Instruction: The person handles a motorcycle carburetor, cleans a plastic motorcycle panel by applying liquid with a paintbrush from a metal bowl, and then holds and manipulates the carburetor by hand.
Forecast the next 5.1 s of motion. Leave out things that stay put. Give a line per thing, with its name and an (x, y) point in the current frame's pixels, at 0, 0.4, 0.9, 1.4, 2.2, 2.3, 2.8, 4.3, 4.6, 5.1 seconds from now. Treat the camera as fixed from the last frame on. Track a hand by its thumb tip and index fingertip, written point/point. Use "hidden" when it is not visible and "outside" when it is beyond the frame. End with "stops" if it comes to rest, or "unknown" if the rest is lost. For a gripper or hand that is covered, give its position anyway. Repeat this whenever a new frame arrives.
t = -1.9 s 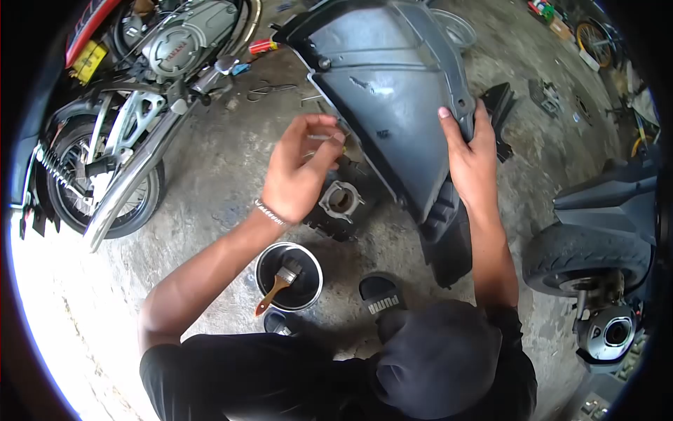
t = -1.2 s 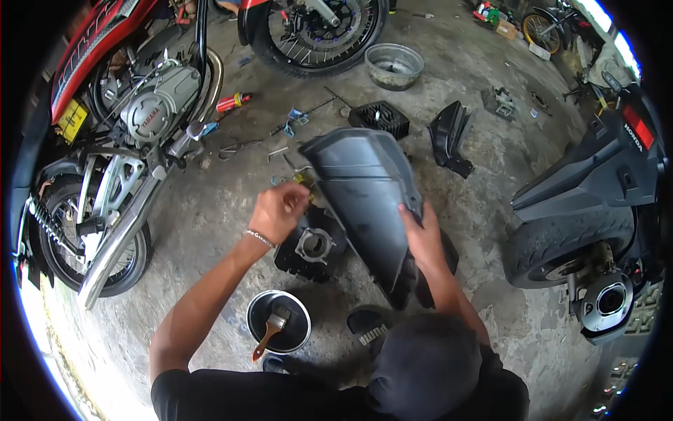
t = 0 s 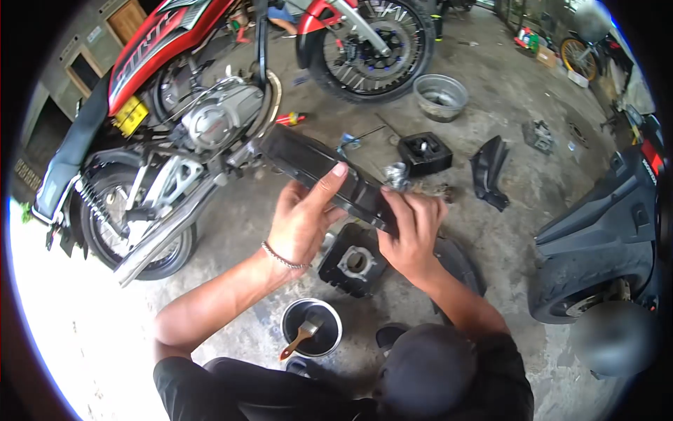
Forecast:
black plastic motorcycle side panel with red decal: (336, 181) (258, 240) (207, 320) (196, 339) (182, 281) (199, 279) (247, 304) (268, 299) (272, 300) (249, 303)
paintbrush with orange handle: (301, 336) (301, 336) (301, 336) (301, 336) (312, 354) (314, 355) (327, 332) (338, 325) stops
left hand: (340, 185)/(343, 173) (214, 272)/(216, 257) (181, 344)/(179, 345) (173, 356)/(173, 354) (199, 303)/(188, 294) (214, 298)/(202, 285) (272, 297)/(262, 281) (235, 313)/(229, 305) (236, 312)/(234, 306) (220, 320)/(218, 317)
right hand: (381, 216)/(395, 186) (283, 210)/(278, 166) (256, 259)/(249, 247) (305, 338)/(286, 335) (313, 350)/(301, 349) (315, 350)/(305, 349) (332, 341)/(323, 340) (345, 332)/(337, 333) (344, 332)/(336, 332) (340, 329)/(332, 329)

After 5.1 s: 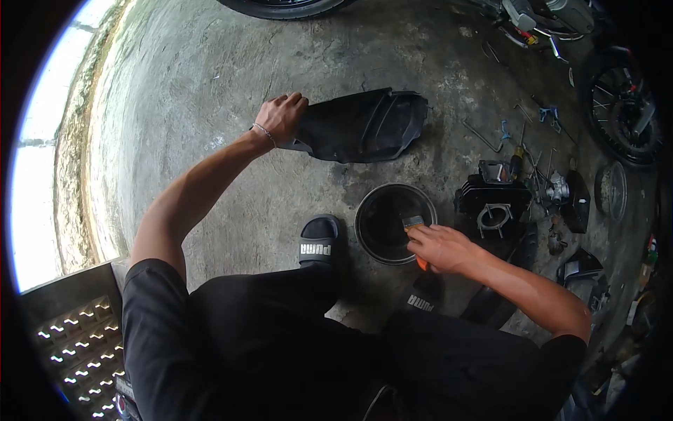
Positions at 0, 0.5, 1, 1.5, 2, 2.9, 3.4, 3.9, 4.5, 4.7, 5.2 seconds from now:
black plastic motorcycle side panel with red decal: (355, 126) (347, 114) (355, 119) (359, 118) (358, 119) (343, 119) stops
left hand: (299, 112)/(300, 107) (300, 119)/(298, 116) (307, 133)/(306, 126) (312, 133)/(312, 126) (312, 134)/(313, 127) (294, 137)/(294, 129) (333, 156)/(345, 147) (370, 225)/(383, 223) (385, 217)/(394, 211) (391, 217)/(404, 211) (386, 220)/(398, 215)
right hand: (424, 253)/(418, 246) (426, 258)/(418, 250) (412, 187)/(395, 161) (378, 164)/(376, 147) (363, 166)/(355, 161) (466, 108)/(469, 122) (465, 120)/(460, 123) (475, 131)/(473, 134) (519, 153)/(514, 151) (514, 153)/(510, 148) (461, 270)/(461, 234)

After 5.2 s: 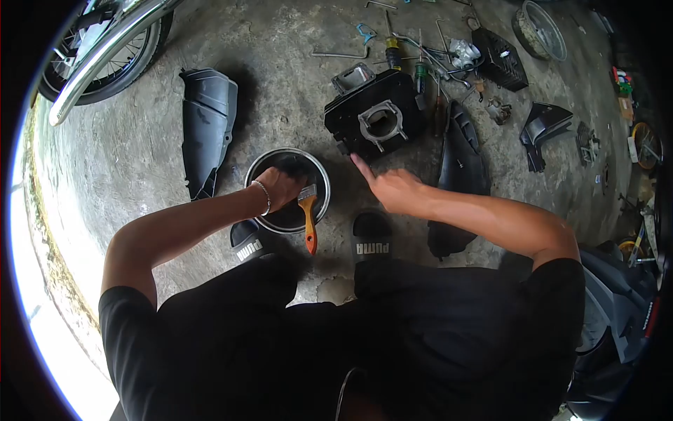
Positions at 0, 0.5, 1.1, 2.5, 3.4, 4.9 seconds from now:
paintbrush with orange handle: (308, 213) (308, 213) (304, 211) (294, 192) (190, 152) (195, 163)
left hand: (290, 189)/(300, 177) (290, 189)/(302, 180) (259, 192)/(265, 179) (191, 170)/(187, 166) (183, 177)/(182, 171) (169, 166)/(165, 155)
right hand: (388, 195)/(364, 161) (362, 211)/(340, 185) (321, 239)/(305, 228) (313, 198)/(309, 193) (192, 148)/(193, 147) (204, 163)/(198, 159)

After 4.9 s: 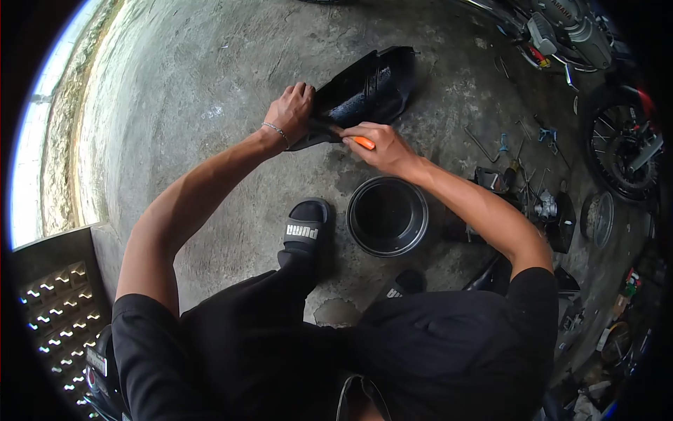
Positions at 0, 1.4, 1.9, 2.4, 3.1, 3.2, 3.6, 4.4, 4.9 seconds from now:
black plastic motorcycle side panel with red decal: (355, 98) (376, 118) (377, 117) (362, 124) (358, 130) (356, 132) (356, 129) (360, 131) (361, 128)
paintbrush with orange handle: (345, 134) (378, 157) (386, 153) (343, 161) (422, 100) (416, 116) (395, 222) (406, 213) (402, 221)
left hand: (304, 107)/(310, 94) (320, 118)/(322, 109) (324, 117)/(329, 106) (315, 128)/(318, 115) (316, 132)/(317, 123) (316, 136)/(317, 127) (305, 151)/(302, 141) (305, 195)/(296, 168) (308, 189)/(298, 158)
right hand: (353, 141)/(348, 133) (388, 159)/(385, 155) (394, 157)/(389, 150) (353, 163)/(348, 155) (421, 112)/(419, 105) (427, 121)/(422, 115) (404, 225)/(403, 224) stops

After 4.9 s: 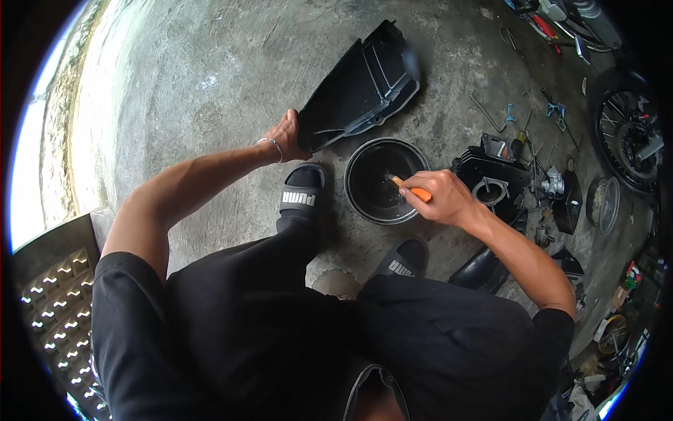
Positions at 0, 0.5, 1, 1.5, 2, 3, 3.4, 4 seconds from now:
black plastic motorcycle side panel with red decal: (360, 88) (360, 92) (360, 91) (367, 91) (369, 89) (361, 85) (370, 77) (374, 78)
paintbrush with orange handle: (404, 185) (411, 114) (382, 108) (412, 91) (420, 75) (395, 58) (372, 103) (404, 96)
left hand: (305, 154)/(294, 122) (301, 147)/(296, 111) (304, 152)/(302, 112) (304, 144)/(303, 109) (306, 146)/(305, 107) (304, 144)/(303, 106) (301, 134)/(307, 96) (299, 122)/(305, 88)
right hand: (410, 193)/(407, 190) (420, 118)/(413, 124) (397, 89)/(396, 98) (418, 85)/(416, 89) (420, 79)/(418, 78) (398, 67)/(393, 61) (384, 100)/(379, 96) (409, 99)/(404, 96)

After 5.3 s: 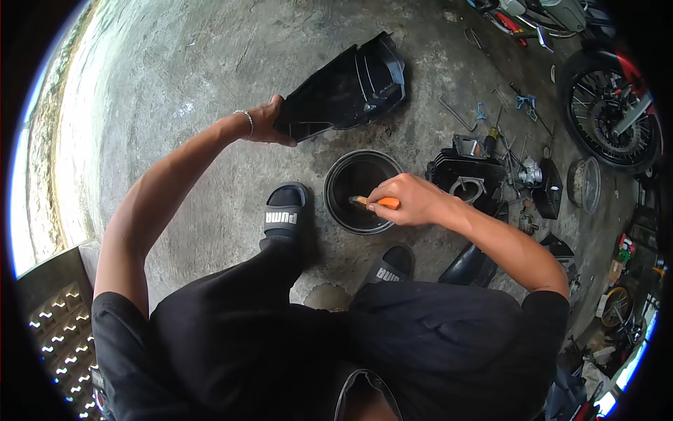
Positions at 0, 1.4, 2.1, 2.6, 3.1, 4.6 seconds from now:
black plastic motorcycle side panel with red decal: (343, 92) (309, 86) (302, 104) (340, 110) (348, 121) (323, 66)
paintbrush with orange handle: (370, 202) (380, 206) (382, 206) (380, 209) (379, 209) (376, 217)
left hand: (285, 137)/(281, 111) (229, 80)/(222, 75) (245, 77)/(238, 78) (281, 124)/(292, 100) (285, 151)/(294, 117) (240, 117)/(233, 115)
right hand: (380, 206)/(376, 203) (390, 217)/(384, 210) (391, 214)/(386, 210) (393, 216)/(387, 213) (395, 219)/(390, 216) (414, 186)/(404, 164)

